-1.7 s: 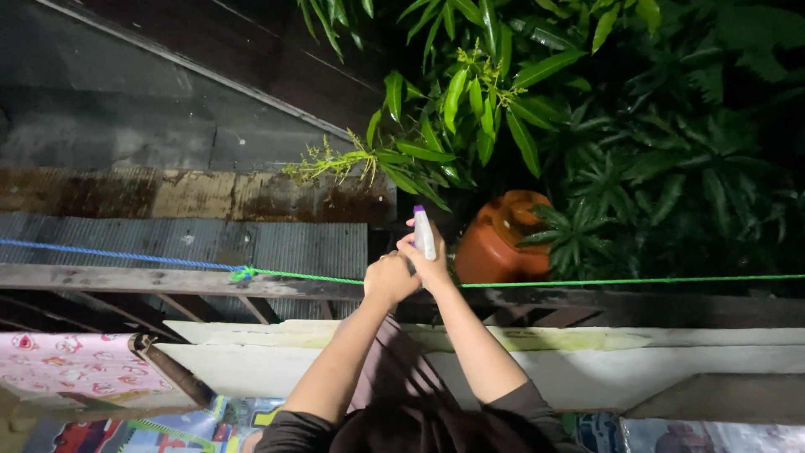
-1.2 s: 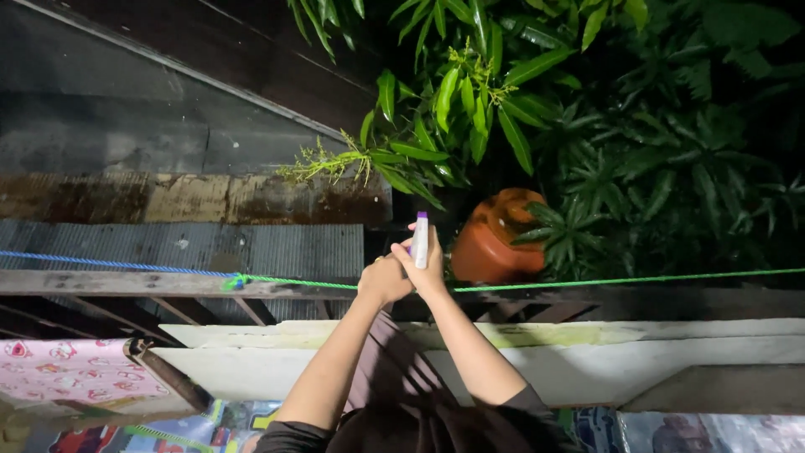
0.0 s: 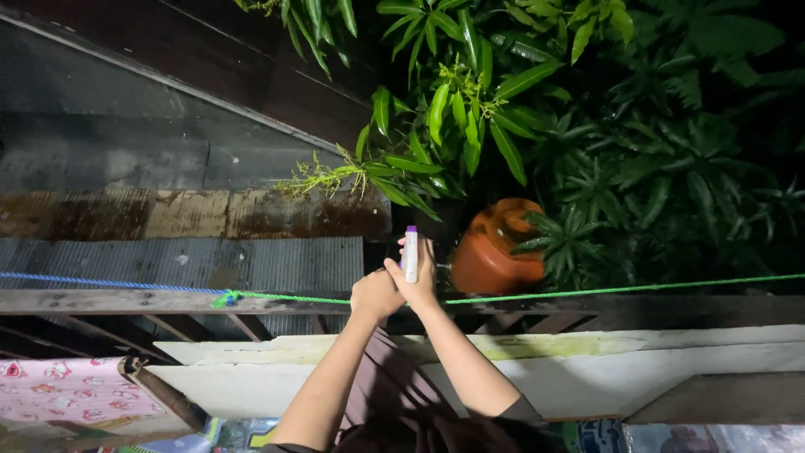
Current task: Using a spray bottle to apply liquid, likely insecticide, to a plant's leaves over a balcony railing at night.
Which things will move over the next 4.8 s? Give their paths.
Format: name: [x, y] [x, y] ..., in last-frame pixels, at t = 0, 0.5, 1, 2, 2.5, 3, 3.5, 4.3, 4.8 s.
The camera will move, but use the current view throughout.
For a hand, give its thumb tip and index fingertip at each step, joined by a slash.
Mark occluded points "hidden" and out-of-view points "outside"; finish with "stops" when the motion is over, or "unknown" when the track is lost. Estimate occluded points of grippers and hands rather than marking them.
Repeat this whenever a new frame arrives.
right hand: [387, 260]/[403, 240] [386, 262]/[399, 240] [386, 263]/[398, 241] [386, 263]/[397, 242] [386, 266]/[390, 247] [382, 266]/[383, 245] [387, 259]/[403, 244] stops

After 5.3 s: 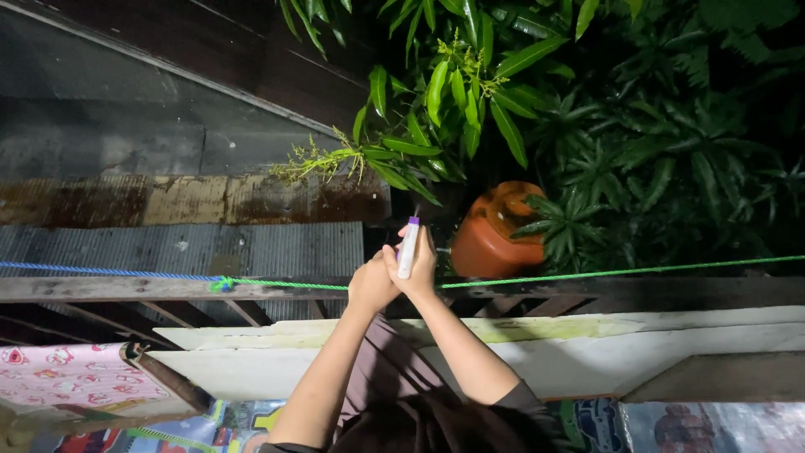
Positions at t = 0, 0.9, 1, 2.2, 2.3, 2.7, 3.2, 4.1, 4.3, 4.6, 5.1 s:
left hand: [409, 272]/[394, 257] [409, 273]/[394, 257] [408, 273]/[393, 257] [406, 278]/[390, 257] [404, 277]/[388, 253] [401, 274]/[387, 257] [396, 255]/[393, 267] [396, 257]/[389, 271] [400, 261]/[388, 270] [403, 259]/[392, 269] [404, 272]/[392, 258]
right hand: [384, 246]/[399, 235] [387, 245]/[403, 234] [385, 245]/[401, 231] [387, 244]/[411, 235] [387, 245]/[410, 238] [384, 246]/[405, 238] [382, 246]/[397, 235] [380, 250]/[383, 233] [378, 253]/[380, 235] [379, 251]/[386, 234] [387, 244]/[408, 231]

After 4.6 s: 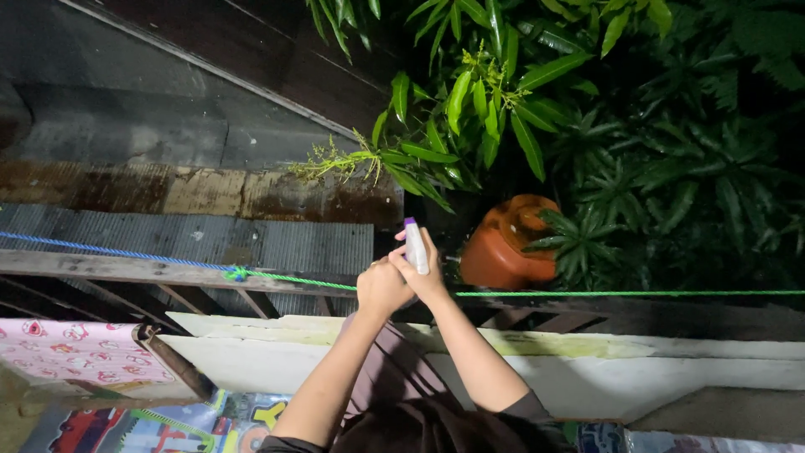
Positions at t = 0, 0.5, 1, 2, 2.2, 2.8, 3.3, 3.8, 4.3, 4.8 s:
clear spray bottle with white and purple nozzle: [416, 255] [421, 257] [420, 258] [418, 253] [421, 255] [413, 254] [408, 248] [410, 251] [427, 241] [543, 236]
left hand: [413, 263]/[401, 272] [413, 277]/[402, 262] [412, 275]/[402, 253] [417, 271]/[402, 261] [418, 270]/[408, 257] [409, 263]/[401, 259] [406, 264]/[394, 259] [410, 269]/[394, 261] [424, 260]/[412, 258] [523, 268]/[508, 258]
right hand: [390, 254]/[398, 237] [399, 247]/[420, 236] [399, 245]/[418, 232] [397, 248]/[413, 226] [406, 250]/[412, 234] [395, 254]/[402, 226] [387, 246]/[399, 218] [391, 253]/[402, 222] [407, 241]/[415, 216] [522, 232]/[528, 209]

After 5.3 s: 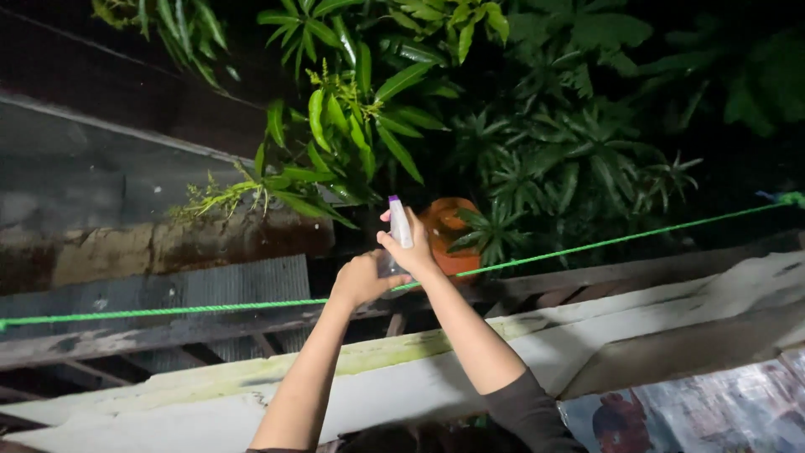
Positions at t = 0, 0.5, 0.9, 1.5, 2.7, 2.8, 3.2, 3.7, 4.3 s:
clear spray bottle with white and purple nozzle: [399, 237] [394, 259] [391, 269] [385, 280] [382, 282] [382, 282] [387, 276] [331, 250] [256, 273]
left hand: [410, 280]/[386, 262] [394, 288]/[383, 272] [388, 291]/[379, 285] [381, 295]/[376, 293] [375, 301]/[372, 295] [376, 300]/[371, 296] [378, 296]/[376, 288] [317, 268]/[313, 260] [240, 297]/[245, 277]
right hand: [380, 233]/[384, 216] [378, 252]/[383, 236] [374, 262]/[379, 245] [367, 273]/[374, 253] [367, 279]/[374, 259] [365, 280]/[372, 259] [370, 272]/[378, 253] [304, 244]/[319, 219] [225, 268]/[242, 242]

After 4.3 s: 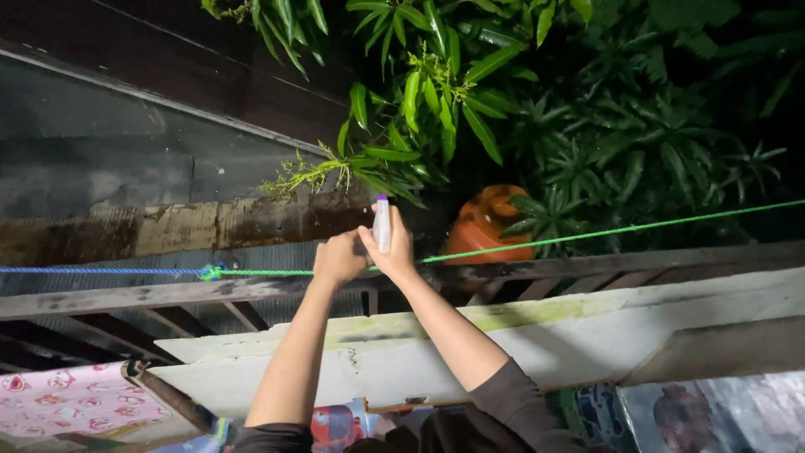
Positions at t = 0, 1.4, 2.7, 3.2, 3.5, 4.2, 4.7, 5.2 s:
clear spray bottle with white and purple nozzle: [382, 234] [391, 249] [467, 225] [541, 222] [539, 230] [530, 230] stops
left hand: [368, 254]/[367, 239] [378, 270]/[373, 257] [467, 253]/[450, 243] [535, 248]/[522, 240] [537, 257]/[520, 239] [531, 252]/[514, 240] [524, 253]/[510, 243] [518, 247]/[506, 242]
right hand: [360, 228]/[375, 205] [373, 239]/[388, 228] [444, 235]/[456, 203] [521, 225]/[523, 207] [524, 231]/[526, 209] [514, 227]/[522, 210] [512, 226]/[519, 208] [514, 224]/[525, 206]

